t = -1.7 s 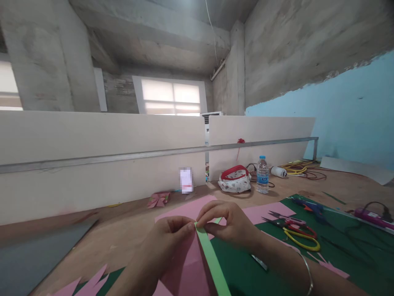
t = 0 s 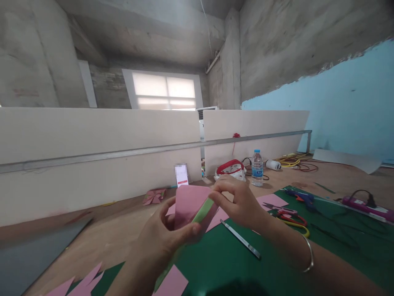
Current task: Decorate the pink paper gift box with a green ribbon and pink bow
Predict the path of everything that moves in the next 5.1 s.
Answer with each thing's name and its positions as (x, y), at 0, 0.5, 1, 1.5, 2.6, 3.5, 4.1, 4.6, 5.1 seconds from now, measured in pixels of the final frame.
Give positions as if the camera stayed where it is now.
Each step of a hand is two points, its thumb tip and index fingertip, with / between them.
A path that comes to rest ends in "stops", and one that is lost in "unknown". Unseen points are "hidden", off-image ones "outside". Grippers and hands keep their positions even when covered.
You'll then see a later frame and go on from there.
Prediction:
pink paper gift box: (193, 207) (203, 207) (200, 203) (199, 198) outside outside outside outside outside
long green paper ribbon: (203, 211) (202, 209) (204, 212) (200, 206) (164, 285) (182, 287) (186, 286) (192, 280) (195, 289)
left hand: (204, 219)/(186, 197) (206, 228)/(197, 206) (197, 223)/(198, 224) (182, 216)/(189, 216) (186, 294)/outside (195, 278)/outside outside (203, 295)/outside outside
right hand: (210, 193)/(215, 204) (217, 182)/(221, 194) (216, 198)/(219, 203) (216, 197)/(220, 198) outside outside/(196, 274) outside outside outside

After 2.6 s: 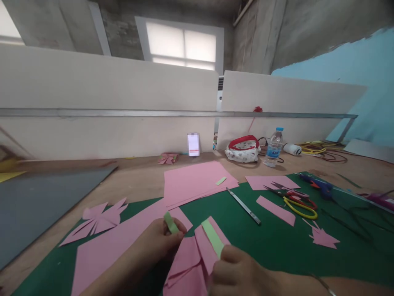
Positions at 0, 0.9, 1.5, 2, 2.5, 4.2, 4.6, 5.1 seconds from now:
pink paper gift box: (196, 263) (210, 281) (207, 287) (211, 294) (209, 295) hidden (189, 287) (195, 282)
long green paper ribbon: (171, 224) (186, 228) (189, 229) (195, 225) (197, 232) hidden (198, 243) (197, 239)
pink thread snips: (289, 192) (289, 192) (289, 192) (289, 192) (289, 192) (289, 187) (285, 176) (212, 260)
left hand: (189, 234)/(184, 236) (198, 225)/(197, 241) (199, 245)/(201, 245) (204, 238)/(194, 259) (195, 272)/(206, 254) unknown
right hand: outside (208, 272)/(199, 223) (209, 259)/(204, 251) (209, 262)/(205, 256) (208, 265)/(203, 256) (285, 187)/(285, 184) (282, 184)/(284, 180) (219, 262)/(213, 269)

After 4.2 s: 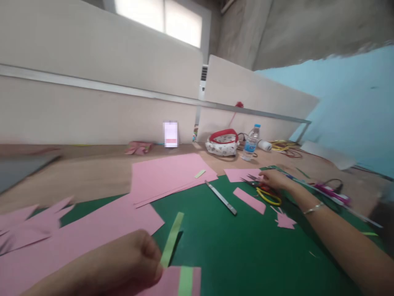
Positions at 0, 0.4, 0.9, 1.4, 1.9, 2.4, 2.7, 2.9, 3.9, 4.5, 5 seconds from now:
pink paper gift box: hidden outside (163, 292) (167, 294) outside outside outside outside outside outside outside
long green paper ribbon: hidden (170, 244) (168, 240) (173, 246) (176, 259) (177, 261) (177, 260) (176, 260) (178, 260) (177, 265) (176, 269)
pink thread snips: (261, 179) (260, 169) (190, 261) (193, 255) (192, 254) (194, 257) (192, 258) (193, 257) (194, 257) (216, 202) (220, 203)
blue hot glue gun: (289, 176) (289, 176) (289, 176) (289, 176) (289, 176) (289, 176) (289, 176) (289, 176) (289, 176) (289, 176) (274, 169)
right hand: (258, 179)/(258, 177) (256, 176)/(257, 173) (193, 263)/(185, 270) (194, 266)/(187, 267) (188, 271)/(194, 283) (193, 274)/(203, 283) (189, 276)/(196, 284) (191, 275)/(200, 283) (189, 275)/(192, 287) (215, 204)/(210, 213) unknown

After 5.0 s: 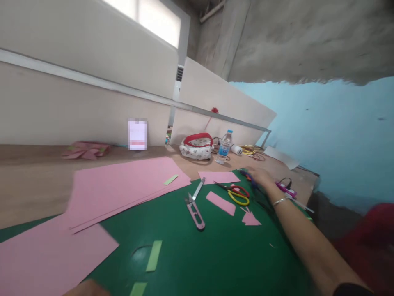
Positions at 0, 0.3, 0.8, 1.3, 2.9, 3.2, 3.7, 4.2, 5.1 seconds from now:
blue hot glue gun: (234, 175) (226, 172) (209, 164) (199, 181) (196, 260) (196, 259) (196, 264) (199, 262) (248, 161)

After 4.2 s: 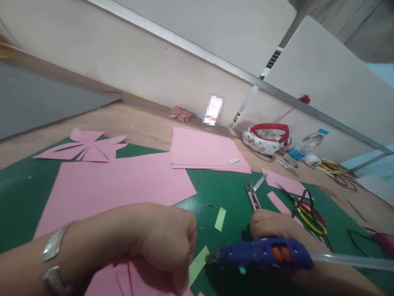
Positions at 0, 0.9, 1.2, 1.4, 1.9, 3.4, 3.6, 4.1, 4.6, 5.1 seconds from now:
pink paper gift box: (139, 280) hidden hidden hidden hidden (217, 259) (215, 260) (214, 262) (212, 270) (209, 273)
long green paper ribbon: (198, 264) hidden hidden hidden hidden (211, 219) (212, 220) (212, 224) (212, 231) (210, 235)
blue hot glue gun: (263, 254) (372, 182) (383, 205) (390, 220) (352, 212) stops
right hand: (258, 260)/(266, 256) (343, 190)/(343, 198) unknown

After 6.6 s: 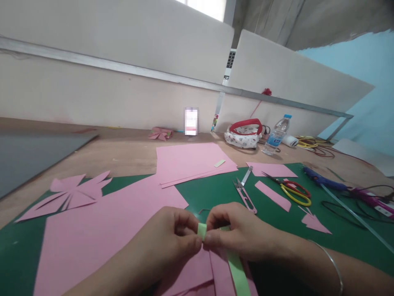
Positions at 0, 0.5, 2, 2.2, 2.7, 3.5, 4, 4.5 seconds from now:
pink paper gift box: (206, 271) (210, 274) (215, 277) (218, 280) (220, 281) (212, 278) (212, 279) (195, 220)
long green paper ribbon: (202, 231) (206, 234) (204, 233) (205, 242) (207, 251) (210, 242) (213, 235) (220, 192)
left hand: (203, 245)/(203, 242) (198, 254)/(204, 238) (202, 243)/(204, 227) (200, 253)/(208, 234) (198, 252)/(209, 229) (196, 247)/(192, 269) (200, 243)/(196, 255) unknown
right hand: (205, 244)/(208, 244) (207, 245)/(212, 242) (205, 243)/(211, 243) (210, 250)/(209, 257) (206, 251)/(218, 259) (214, 276)/(205, 257) (213, 252)/(213, 256) (212, 198)/(215, 198)

